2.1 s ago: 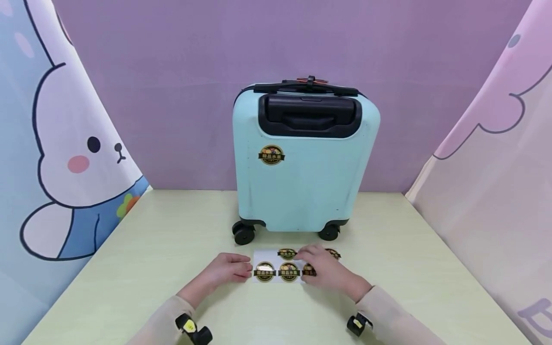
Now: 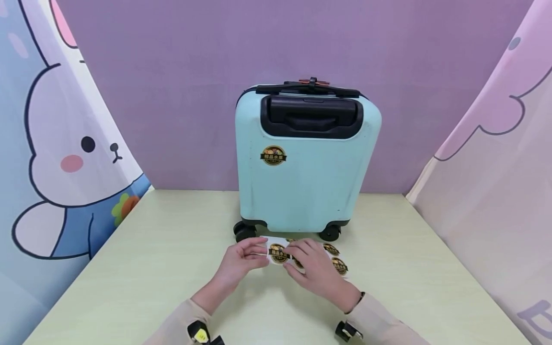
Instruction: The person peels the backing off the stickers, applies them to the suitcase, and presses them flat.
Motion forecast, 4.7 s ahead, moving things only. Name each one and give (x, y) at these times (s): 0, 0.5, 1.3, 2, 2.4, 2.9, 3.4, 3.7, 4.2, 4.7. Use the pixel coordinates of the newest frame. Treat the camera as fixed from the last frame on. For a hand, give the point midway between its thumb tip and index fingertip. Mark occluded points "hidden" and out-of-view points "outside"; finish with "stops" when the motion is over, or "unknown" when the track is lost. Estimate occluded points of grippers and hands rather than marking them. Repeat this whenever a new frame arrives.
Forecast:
right hand: (281, 258) (276, 253) (274, 254) (277, 256) (281, 254) (283, 253) (284, 252) (285, 250) (289, 247) (292, 244)

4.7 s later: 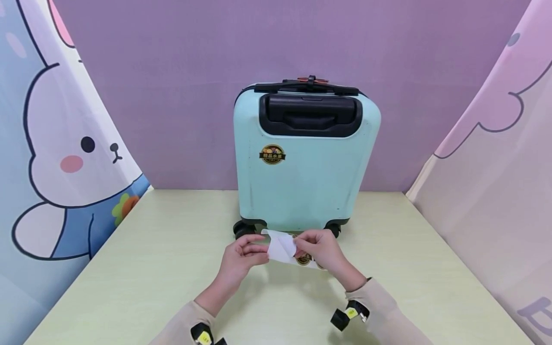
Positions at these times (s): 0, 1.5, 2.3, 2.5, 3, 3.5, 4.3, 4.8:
white sticker backing sheet: (302, 253) (302, 255) (301, 258) (301, 260) (301, 262) stops
round black and gold sticker: (285, 246) (295, 241) stops
left hand: (264, 249) (261, 248) (257, 253) (256, 253) (256, 259) (255, 262) (254, 260) (258, 251)
right hand: (292, 244) (303, 237) stops

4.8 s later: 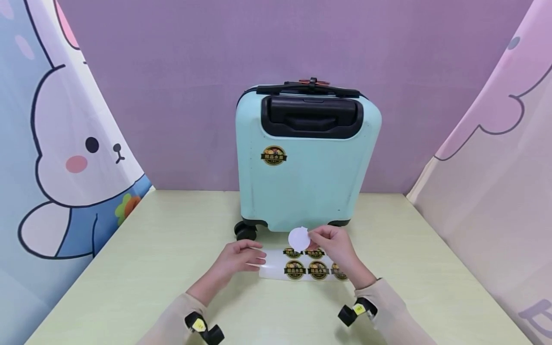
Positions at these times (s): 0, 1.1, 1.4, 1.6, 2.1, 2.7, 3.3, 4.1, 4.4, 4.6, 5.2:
round black and gold sticker: (299, 239) (294, 235) (291, 238) (288, 243) (284, 249) (282, 252) (282, 252) (280, 250) (281, 251) (281, 252) (281, 256)
left hand: (259, 250) (274, 246) (273, 242) (274, 242) (275, 243) (275, 246) stops
right hand: (306, 237) (301, 235) (298, 240) (296, 246) (288, 254) (287, 262) (289, 262) (293, 258) (295, 254) (294, 252) (293, 246)

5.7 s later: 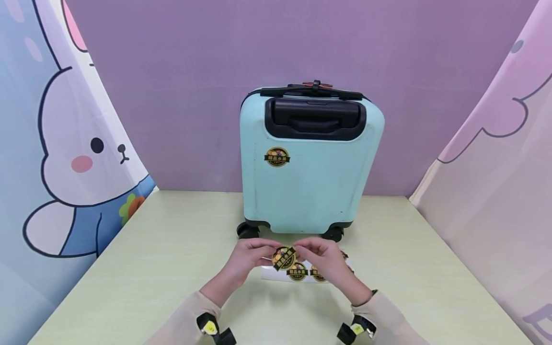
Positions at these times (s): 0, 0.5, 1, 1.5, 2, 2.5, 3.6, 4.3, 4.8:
round black and gold sticker: (284, 258) (284, 260) (285, 259) (287, 253) (289, 247) (293, 236) (293, 218) (284, 203) (277, 192)
left hand: (276, 248) (277, 249) (277, 248) (276, 244) (276, 242) (279, 240) (280, 219) (271, 204) (264, 193)
right hand: (293, 249) (290, 253) (291, 253) (294, 249) (297, 243) (303, 233) (303, 219) (294, 204) (290, 195)

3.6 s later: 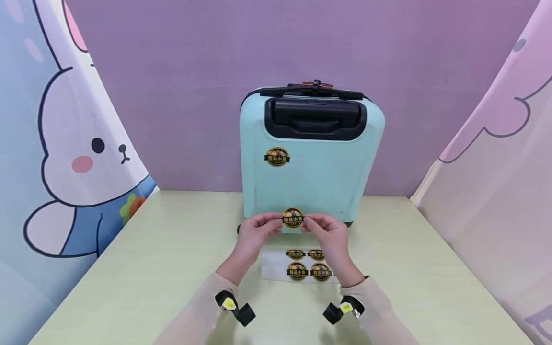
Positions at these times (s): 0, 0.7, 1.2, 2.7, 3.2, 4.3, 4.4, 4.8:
round black and gold sticker: (293, 218) (285, 203) (277, 192) (273, 180) stops
left hand: (280, 219) (272, 204) (265, 193) (261, 182) stops
right hand: (303, 219) (295, 204) (290, 195) (284, 186) (283, 187) (289, 184) (289, 181) (285, 171)

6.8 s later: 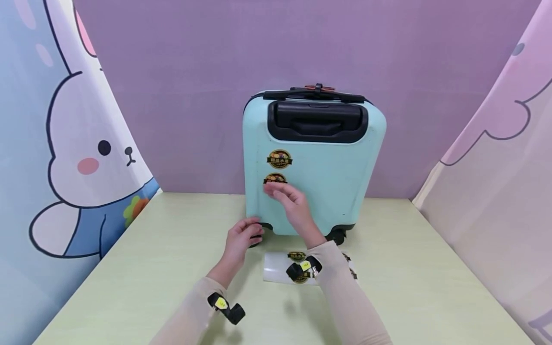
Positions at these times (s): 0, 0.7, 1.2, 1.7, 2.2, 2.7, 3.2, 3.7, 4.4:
white sticker backing sheet: (305, 268) (305, 268) (305, 268) (305, 268) (305, 268) (309, 265) (312, 261) (312, 258) (310, 257)
left hand: (258, 223) (262, 245) (259, 257) (258, 262) (263, 268) (265, 258) (268, 250) (269, 247) (271, 251)
right hand: (268, 188) (269, 208) (282, 232) (295, 256) (304, 267) (303, 265) (299, 267) stops

